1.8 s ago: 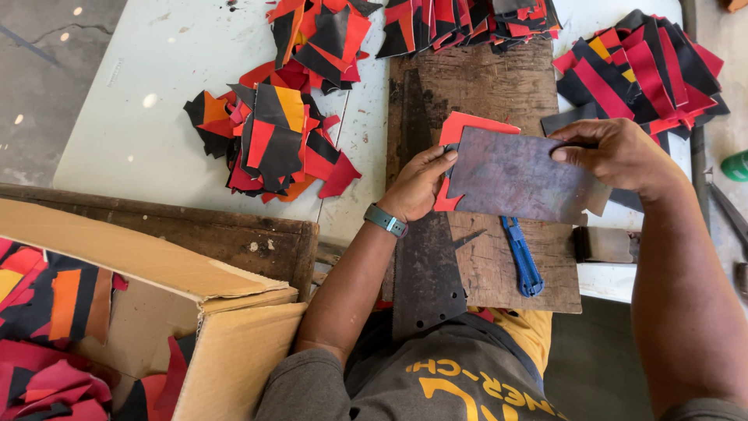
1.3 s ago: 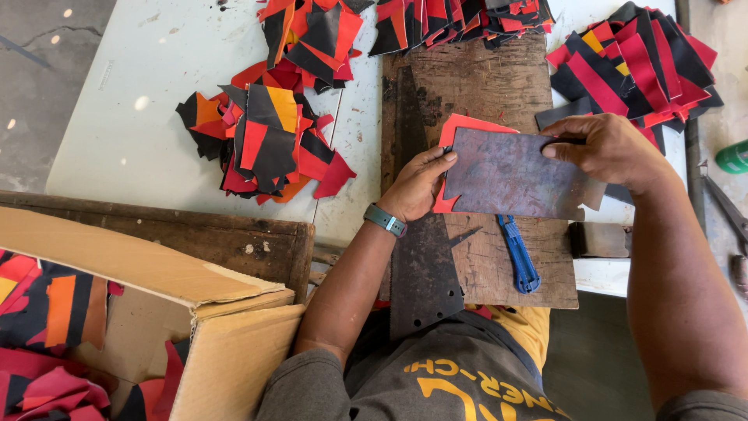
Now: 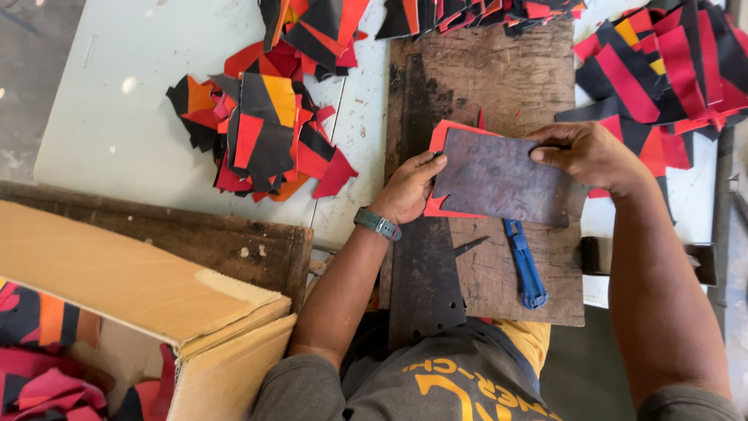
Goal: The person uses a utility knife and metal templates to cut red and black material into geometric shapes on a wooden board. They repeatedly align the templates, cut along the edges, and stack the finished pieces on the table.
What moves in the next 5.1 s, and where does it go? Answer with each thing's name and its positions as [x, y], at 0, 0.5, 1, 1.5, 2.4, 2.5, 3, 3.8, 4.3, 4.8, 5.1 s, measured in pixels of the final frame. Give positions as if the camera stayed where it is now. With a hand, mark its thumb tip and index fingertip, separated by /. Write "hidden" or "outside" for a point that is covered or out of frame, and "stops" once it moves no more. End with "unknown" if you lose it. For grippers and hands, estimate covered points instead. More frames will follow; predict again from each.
red patch with black trapezoid: [444, 140] [446, 140] [443, 143] [445, 144] [445, 143] [445, 144] [443, 141] [444, 174] [441, 145] [442, 171] [442, 142]
right hand: [532, 158]/[526, 143] [529, 158]/[529, 134] [487, 229]/[484, 166] [494, 229]/[484, 177] [492, 231]/[484, 170] [498, 231]/[485, 171] [492, 230]/[483, 167] [499, 223]/[483, 171] [492, 231]/[482, 170] [499, 229]/[483, 170] [489, 230]/[482, 166]

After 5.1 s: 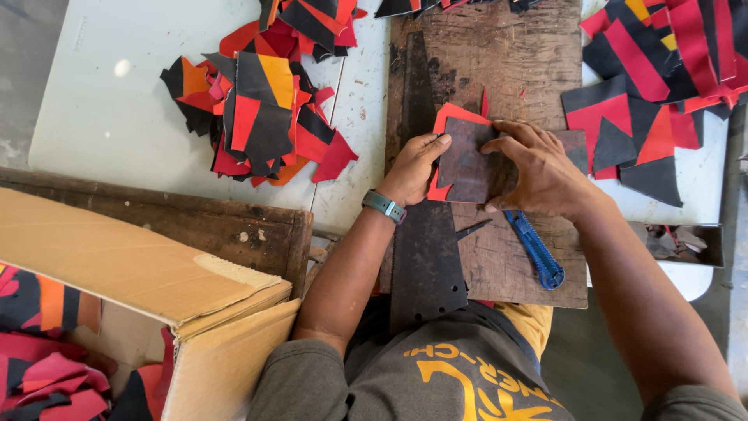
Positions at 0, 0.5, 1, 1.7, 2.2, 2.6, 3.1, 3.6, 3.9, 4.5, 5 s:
rectangular metal template with notches: [512, 165] [570, 125] [590, 127] stops
red patch with black trapezoid: [444, 124] [462, 147] [463, 138] [449, 109] [434, 117] [430, 122] stops
tapered saw blade: [424, 220] [424, 220] [426, 215] [553, 236] [488, 212] [445, 202] [451, 192] stops
blue utility knife: [533, 247] [533, 247] [533, 247] [533, 247] [533, 247] [533, 247] [521, 213] [520, 135] [507, 121] [484, 122] [488, 187]
left hand: [446, 138]/[458, 142] [439, 130]/[455, 129] [429, 109]/[453, 104] [431, 80]/[442, 74] [415, 81]/[378, 50] [440, 136]/[431, 98] [446, 141]/[436, 101] [450, 138]/[435, 83] [453, 152]/[443, 79] [458, 157]/[448, 80] [460, 156]/[448, 77]
right hand: [492, 213]/[485, 148] [537, 188]/[563, 121] [467, 288]/[472, 263] [599, 316]/[590, 300] [527, 293]/[523, 277] [475, 286]/[483, 251] [521, 238]/[532, 209] [517, 122]/[521, 123] [500, 82]/[517, 86] [474, 97]/[492, 98] [481, 159]/[501, 165]

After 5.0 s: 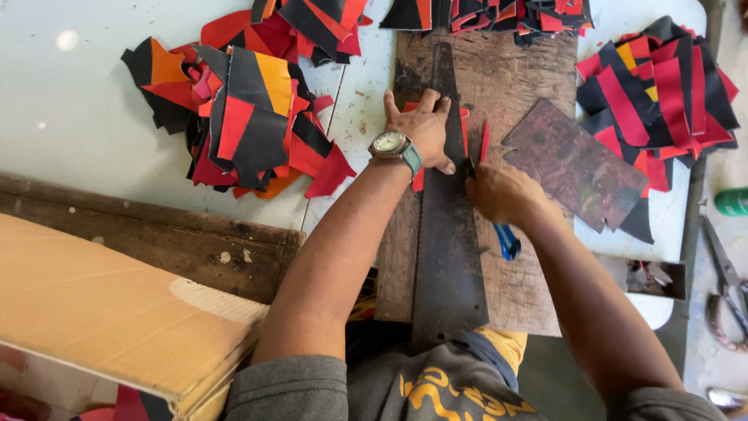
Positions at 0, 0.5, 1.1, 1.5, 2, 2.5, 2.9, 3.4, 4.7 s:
red patch with black trapezoid: [430, 143] [430, 143] [430, 143] [430, 143] [430, 143] [430, 143] [430, 142] [411, 80] [466, 147]
blue utility knife: [496, 220] [510, 179] [488, 164] [517, 252] [490, 144] [500, 225] [534, 256] [513, 255] [493, 261]
left hand: [449, 176]/[443, 96] [450, 173]/[445, 92] [449, 175]/[442, 99] [449, 170]/[443, 93] [449, 175]/[442, 96] [448, 173]/[442, 93] [425, 117]/[413, 85] [370, 26]/[360, 22] [433, 115]/[450, 120]
right hand: [469, 181]/[485, 187] [486, 142]/[499, 143] [463, 144]/[471, 145] [481, 211]/[491, 215] [469, 124]/[474, 123] [470, 193]/[482, 191] [500, 221]/[517, 217] [470, 240]/[497, 211] [611, 166]/[612, 136]

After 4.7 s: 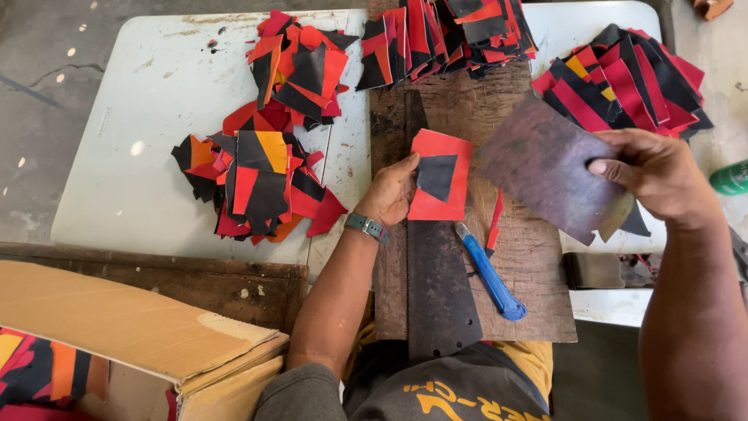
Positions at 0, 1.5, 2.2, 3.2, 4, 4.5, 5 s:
rectangular metal template with notches: [559, 170] [489, 190] [470, 214] [467, 224] stops
red patch with black trapezoid: [439, 175] [403, 127] [433, 140] [454, 156] [473, 155] [476, 172] [467, 168]
black and crimson striped patch: hidden hidden [590, 110] [576, 100] [533, 156] [510, 177] [501, 163]
left hand: [415, 154]/[433, 155] [387, 108]/[399, 104] [405, 125]/[419, 115] [431, 140]/[443, 134] [449, 141]/[459, 133] [474, 166]/[474, 146] [474, 177]/[467, 151]
right hand: [586, 168]/[582, 141] [501, 168]/[489, 142] [479, 224]/[482, 193] [591, 121]/[601, 109] [536, 182]/[532, 161] [507, 176]/[481, 179] [479, 191]/[466, 182]

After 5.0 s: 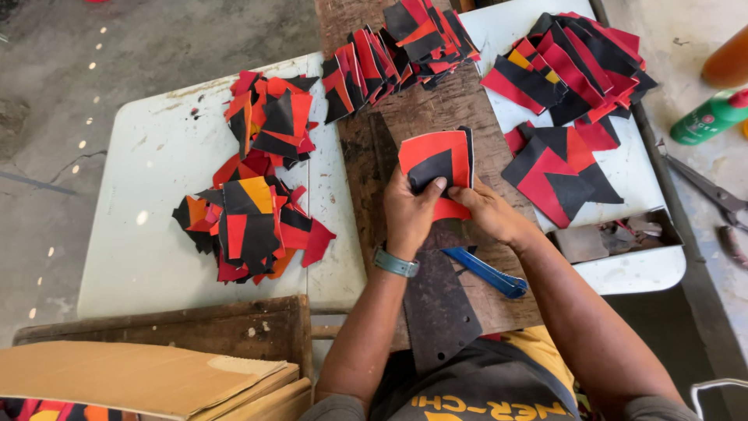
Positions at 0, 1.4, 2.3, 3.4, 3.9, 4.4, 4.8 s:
rectangular metal template with notches: [442, 232] [442, 232] [442, 232] [442, 232] [442, 232] [435, 221] [446, 136]
blue utility knife: [484, 271] [492, 259] [499, 241] [495, 207] [498, 181] [534, 220] [534, 220]
black patch with yellow and red panels: [249, 219] [249, 219] [249, 219] [442, 201] [400, 198] [377, 193] [380, 196]
left hand: [443, 180]/[432, 158] [384, 243]/[371, 233] [352, 208]/[324, 199] [415, 200]/[421, 198] [395, 195]/[399, 178] [355, 191]/[369, 176] [363, 194]/[372, 180]
right hand: [457, 192]/[445, 186] [511, 280]/[500, 247] [494, 263]/[494, 243] [470, 218]/[476, 201] [491, 178]/[500, 169] [467, 224]/[463, 167] [511, 129]/[508, 114]

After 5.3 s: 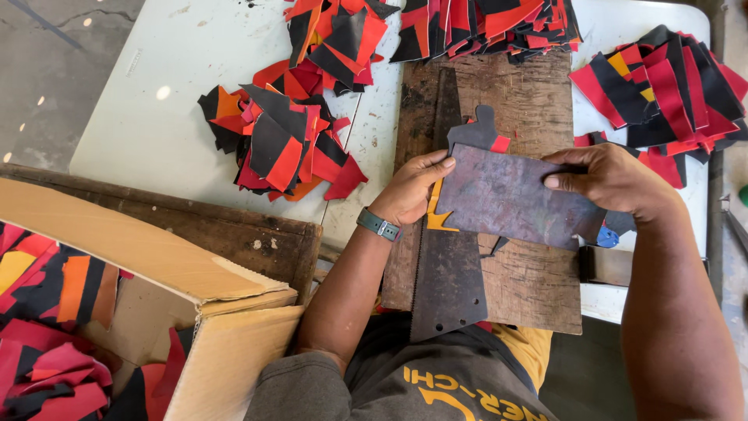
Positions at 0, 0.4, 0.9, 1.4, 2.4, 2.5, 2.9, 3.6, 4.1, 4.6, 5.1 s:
rectangular metal template with notches: [522, 196] [542, 171] [607, 158] [613, 182] [519, 217] [518, 219] [518, 217] [514, 227] [510, 220] [509, 236] [528, 246]
black patch with yellow and red panels: [465, 146] [443, 163] [473, 199] [352, 48] [361, 49] stops
black patch with orange-red corner: [276, 137] [276, 137] [276, 137] [300, 136] [347, 134] [351, 135] [348, 139] [419, 172] [445, 180] [451, 200] [455, 200]
pile of red and black patchwork scraps: [289, 145] [289, 145] [289, 145] [289, 145] [331, 136] [335, 137] [334, 138] [337, 144] stops
left hand: [451, 162]/[466, 156] [423, 159]/[439, 162] [457, 192]/[455, 165] [327, 57]/[302, 42] [329, 97]/[292, 105] [327, 96]/[295, 96] [365, 159]/[329, 126] [399, 164]/[408, 141] [435, 190]/[443, 169] [441, 192]/[456, 173] [445, 191]/[459, 171]
right hand: [548, 183]/[547, 164] [576, 171]/[573, 155] [643, 175]/[643, 165] [649, 197]/[644, 190] [575, 213]/[574, 199] [570, 216]/[573, 206] [561, 224]/[564, 214] [553, 206]/[553, 187] [542, 199]/[543, 175] [514, 196]/[521, 172] [524, 190]/[530, 169]

